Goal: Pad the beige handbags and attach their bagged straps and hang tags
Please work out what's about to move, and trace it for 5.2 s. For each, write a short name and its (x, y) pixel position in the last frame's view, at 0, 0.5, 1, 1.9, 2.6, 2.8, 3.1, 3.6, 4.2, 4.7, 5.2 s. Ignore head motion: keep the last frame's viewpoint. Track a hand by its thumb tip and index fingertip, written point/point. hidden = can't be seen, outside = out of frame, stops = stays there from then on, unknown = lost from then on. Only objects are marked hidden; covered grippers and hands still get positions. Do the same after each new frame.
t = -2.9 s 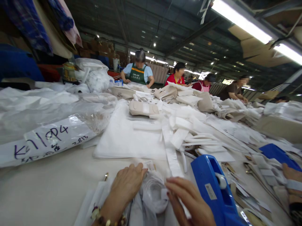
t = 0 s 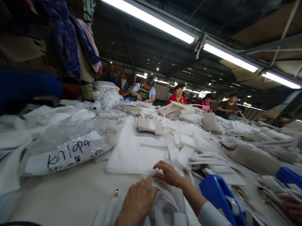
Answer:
translucent white packaging bag with barcode: (139, 151) (138, 151) (138, 151) (140, 151) (141, 151) (141, 152) (143, 151) (141, 154) (141, 155) (141, 157) (145, 161)
left hand: (153, 190)/(151, 186) (153, 189)/(150, 188) (153, 191)/(151, 181) (141, 171)/(141, 172) (136, 166)/(139, 175) (138, 164)/(139, 173) (137, 163)/(137, 174) (132, 162)/(136, 177) (133, 164)/(137, 176) (132, 162)/(135, 172) (125, 159)/(132, 171)
right hand: (155, 176)/(155, 171) (151, 169)/(152, 169) (150, 170)/(154, 165) (151, 173)/(156, 167) (155, 174)/(155, 178) (154, 175)/(155, 175) (153, 175)/(156, 175) (162, 173)/(161, 177) (162, 176)/(161, 180) (164, 176)/(161, 176) (174, 170)/(176, 173)

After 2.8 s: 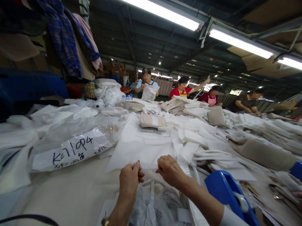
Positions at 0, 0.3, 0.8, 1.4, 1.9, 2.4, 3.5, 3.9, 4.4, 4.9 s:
translucent white packaging bag with barcode: (143, 148) (144, 148) (142, 150) (143, 152) (142, 154) (147, 158) (151, 167) (147, 167) (148, 170) (147, 167)
left hand: (140, 161)/(141, 169) (139, 159)/(140, 170) (134, 158)/(139, 173) (136, 160)/(140, 172) (134, 159)/(137, 168) (127, 156)/(135, 167) (145, 159)/(145, 172) (152, 162)/(149, 175) (148, 161)/(147, 174) (143, 160)/(147, 179)
right hand: (157, 171)/(158, 171) (157, 171)/(159, 171) (165, 169)/(164, 173) (165, 172)/(164, 176) (168, 172)/(164, 172) (178, 166)/(180, 169) (168, 174)/(167, 181) (160, 179)/(161, 180) (157, 177)/(161, 175) (170, 172)/(168, 185)

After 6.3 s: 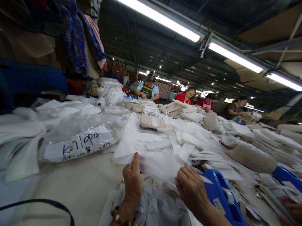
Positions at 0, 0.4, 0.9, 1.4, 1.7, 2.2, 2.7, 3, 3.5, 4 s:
translucent white packaging bag with barcode: (158, 163) (160, 162) (155, 162) (155, 163) (158, 156) (176, 146) (175, 150) (189, 133) (200, 136) (212, 138)
left hand: (138, 154)/(139, 171) (143, 154)/(146, 173) (143, 160)/(148, 175) (145, 161)/(154, 169) (142, 155)/(146, 159) (145, 158)/(148, 161) (154, 164)/(152, 162) (147, 159)/(132, 151) (150, 160)/(139, 149) (150, 163)/(142, 153)
right hand: (181, 176)/(179, 186) (161, 175)/(156, 175) (159, 170)/(170, 176) (163, 161)/(160, 165) (173, 152)/(175, 156) (187, 141)/(189, 148) (219, 131)/(218, 131) (247, 110)/(249, 112) unknown

